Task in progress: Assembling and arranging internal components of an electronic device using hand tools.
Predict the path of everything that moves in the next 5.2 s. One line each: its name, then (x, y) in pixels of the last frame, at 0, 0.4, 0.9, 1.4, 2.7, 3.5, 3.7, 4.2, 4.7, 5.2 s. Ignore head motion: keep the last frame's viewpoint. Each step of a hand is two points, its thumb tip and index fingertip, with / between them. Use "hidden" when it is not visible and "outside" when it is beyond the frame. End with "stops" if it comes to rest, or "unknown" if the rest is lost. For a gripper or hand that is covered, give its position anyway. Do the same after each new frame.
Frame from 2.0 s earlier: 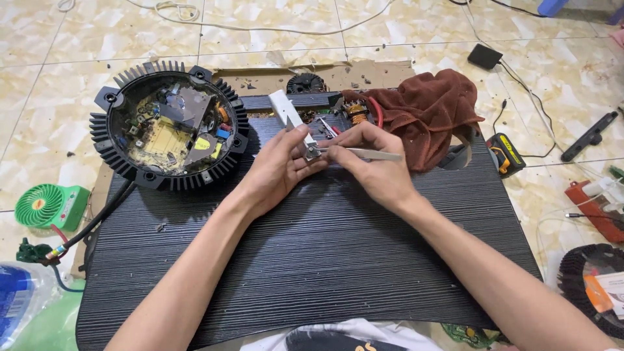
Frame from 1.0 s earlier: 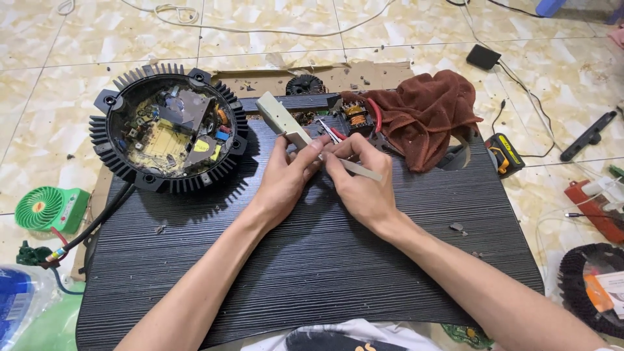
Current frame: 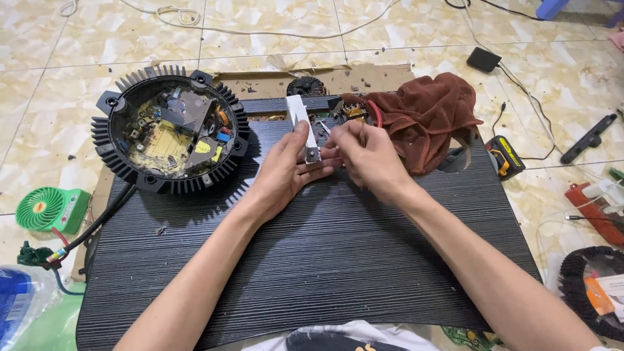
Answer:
silver aluminum heatsink bracket: (300, 123) (303, 122) (307, 126) (312, 126) (305, 124) (301, 126) (291, 127) (292, 127) (302, 116) (312, 133)
metal tweezers: (363, 139) hidden hidden hidden hidden hidden (348, 141) (364, 139) (369, 157) (358, 152)
left hand: (299, 119)/(314, 136) (301, 123)/(315, 138) (305, 124)/(319, 139) (305, 129)/(323, 150) (307, 126)/(320, 141) (299, 127)/(313, 142) (290, 121)/(302, 135) (291, 120)/(298, 135) (327, 145)/(307, 127) (322, 157)/(303, 124)
right hand: (333, 126)/(330, 142) (319, 156)/(314, 150) (323, 157)/(321, 153) (321, 161)/(322, 158) (324, 164)/(318, 155) (314, 163)/(314, 152) (328, 149)/(333, 139) (340, 143)/(340, 145) (340, 137)/(337, 132) (332, 143)/(327, 138)

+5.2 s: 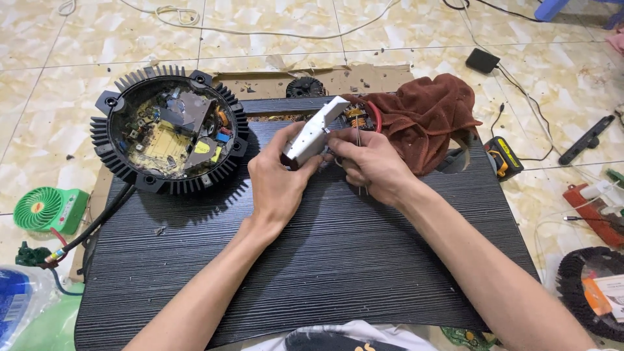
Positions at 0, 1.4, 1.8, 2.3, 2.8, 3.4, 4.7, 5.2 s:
silver aluminum heatsink bracket: (313, 134) (358, 112) (398, 114) (399, 116) stops
metal tweezers: (359, 152) hidden (436, 110) (426, 116) (422, 117) (264, 110) (334, 123) (364, 120)
round black finned housing with circuit board: (170, 131) (170, 131) (170, 131) (170, 131) (170, 131) (170, 132) (256, 119) (260, 124)
left hand: (323, 157)/(304, 124) (366, 138)/(348, 120) (327, 136)/(323, 129) (299, 152)/(302, 149) (265, 178)/(268, 174) (197, 187)/(166, 203) (234, 164)/(197, 148) (243, 159)/(207, 145)
right hand: (332, 143)/(328, 139) (379, 117)/(374, 125) (418, 111)/(418, 121) (419, 115)/(428, 109) (421, 126)/(431, 114) (241, 114)/(258, 127) (293, 141)/(313, 143) (352, 114)/(341, 148)

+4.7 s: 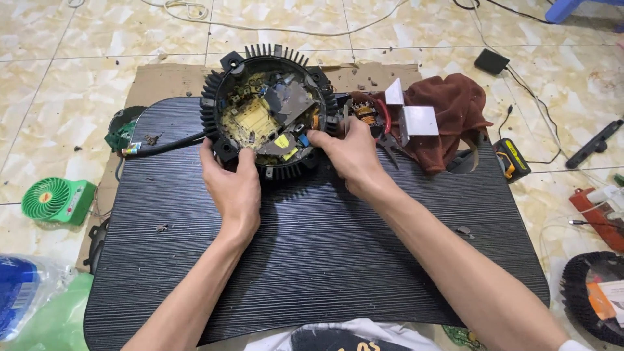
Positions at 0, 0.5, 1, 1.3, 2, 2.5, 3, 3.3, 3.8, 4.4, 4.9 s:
metal tweezers: (346, 119) (377, 116) (321, 135) (310, 152) (300, 150) (285, 164) (293, 170) (294, 171) (313, 154) (392, 126) (367, 135)
left hand: (246, 156)/(209, 139) (255, 152)/(220, 136) (241, 113)/(211, 125) (242, 121)/(222, 124) (242, 125)/(219, 127) (243, 128)/(221, 128) (244, 131)/(215, 133) (242, 131)/(215, 133) (243, 126)/(216, 130) stops
right hand: (305, 135)/(324, 138) (366, 109)/(353, 143) (314, 118)/(308, 131) (288, 161)/(287, 149) (281, 155)/(283, 153) (281, 164)/(274, 161) (277, 162)/(273, 167) (274, 161)/(271, 165) (283, 142)/(284, 140) (375, 115)/(381, 111) (344, 127)/(354, 125)

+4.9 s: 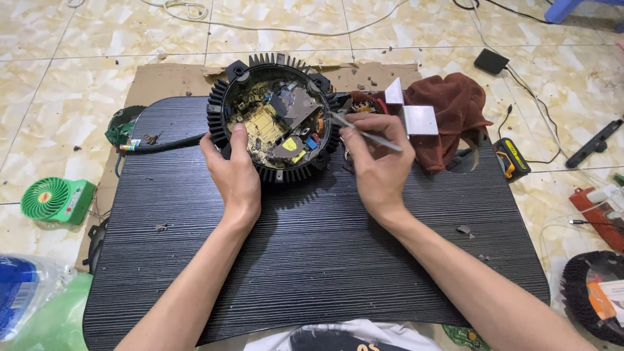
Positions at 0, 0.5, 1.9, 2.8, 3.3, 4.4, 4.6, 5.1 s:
metal tweezers: (367, 134) (383, 114) (369, 107) (348, 130) (358, 108) (355, 166) (343, 151) (332, 121)
round black finned housing with circuit board: (273, 117) (274, 118) (258, 119) (259, 119) (258, 122) (247, 120) (247, 120) (253, 119)
left hand: (244, 125)/(218, 126) (243, 125)/(221, 128) (229, 135)/(207, 135) (229, 136)/(205, 135) (231, 135)/(206, 134) (217, 131)/(200, 132) (221, 131)/(201, 132) (221, 137)/(198, 136)
right hand: (343, 126)/(353, 124) (372, 104)/(380, 101) (358, 105)/(335, 127) (349, 97)/(331, 114) (352, 100)/(340, 117) (343, 126)/(349, 154) (343, 109)/(339, 134) (348, 83)/(326, 115)

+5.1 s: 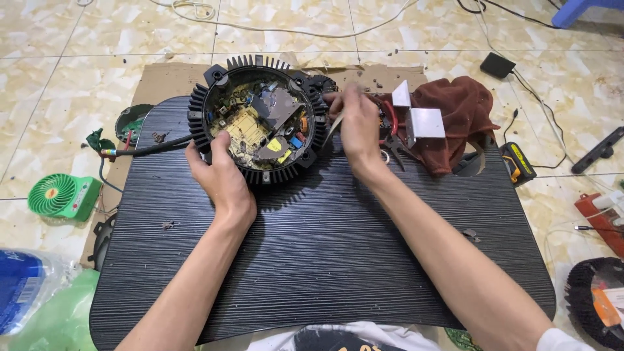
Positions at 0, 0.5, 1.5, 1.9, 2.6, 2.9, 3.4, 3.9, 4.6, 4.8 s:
metal tweezers: (337, 122) (336, 151) (311, 182) (310, 183) (327, 165) (330, 186) (312, 182) (307, 170) (313, 181) (313, 178)
round black finned housing with circuit board: (258, 119) (264, 117) (264, 119) (265, 118) (268, 120) stops
left hand: (227, 137)/(204, 136) (237, 130)/(209, 123) (232, 143)/(198, 114) (232, 140)/(198, 114) (241, 143)/(202, 115) stops
right hand: (354, 84)/(331, 116) (321, 147)/(319, 148) (313, 190)/(294, 183) (306, 191)/(289, 182) (301, 157)/(290, 149) (313, 183)/(302, 177) (300, 182)/(284, 177) (297, 169)/(285, 161) (306, 184)/(290, 182) (303, 178)/(287, 174)

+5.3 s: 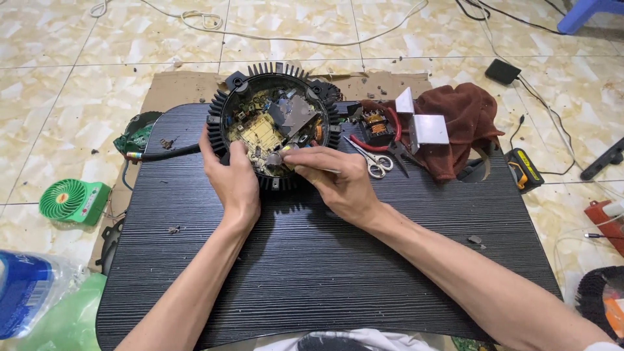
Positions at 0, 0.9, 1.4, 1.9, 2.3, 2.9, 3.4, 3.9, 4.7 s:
metal tweezers: (312, 166) (307, 137) (308, 135) (314, 143) (316, 152) (326, 147) (333, 156) (343, 152) (321, 139)
left hand: (244, 148)/(209, 123) (243, 147)/(207, 120) (267, 152)/(240, 116) (279, 160)/(272, 148) (280, 166)/(274, 147) (264, 168)/(277, 149) (259, 163)/(264, 153) (253, 154)/(268, 139) (271, 132)/(264, 127)
right hand: (298, 164)/(284, 160) (290, 129)/(287, 133) (291, 126)/(287, 131) (306, 130)/(295, 136) (311, 139)/(298, 147) (334, 123)/(310, 141) (342, 134)/(315, 154) (361, 130)/(326, 149) (290, 152)/(290, 137)

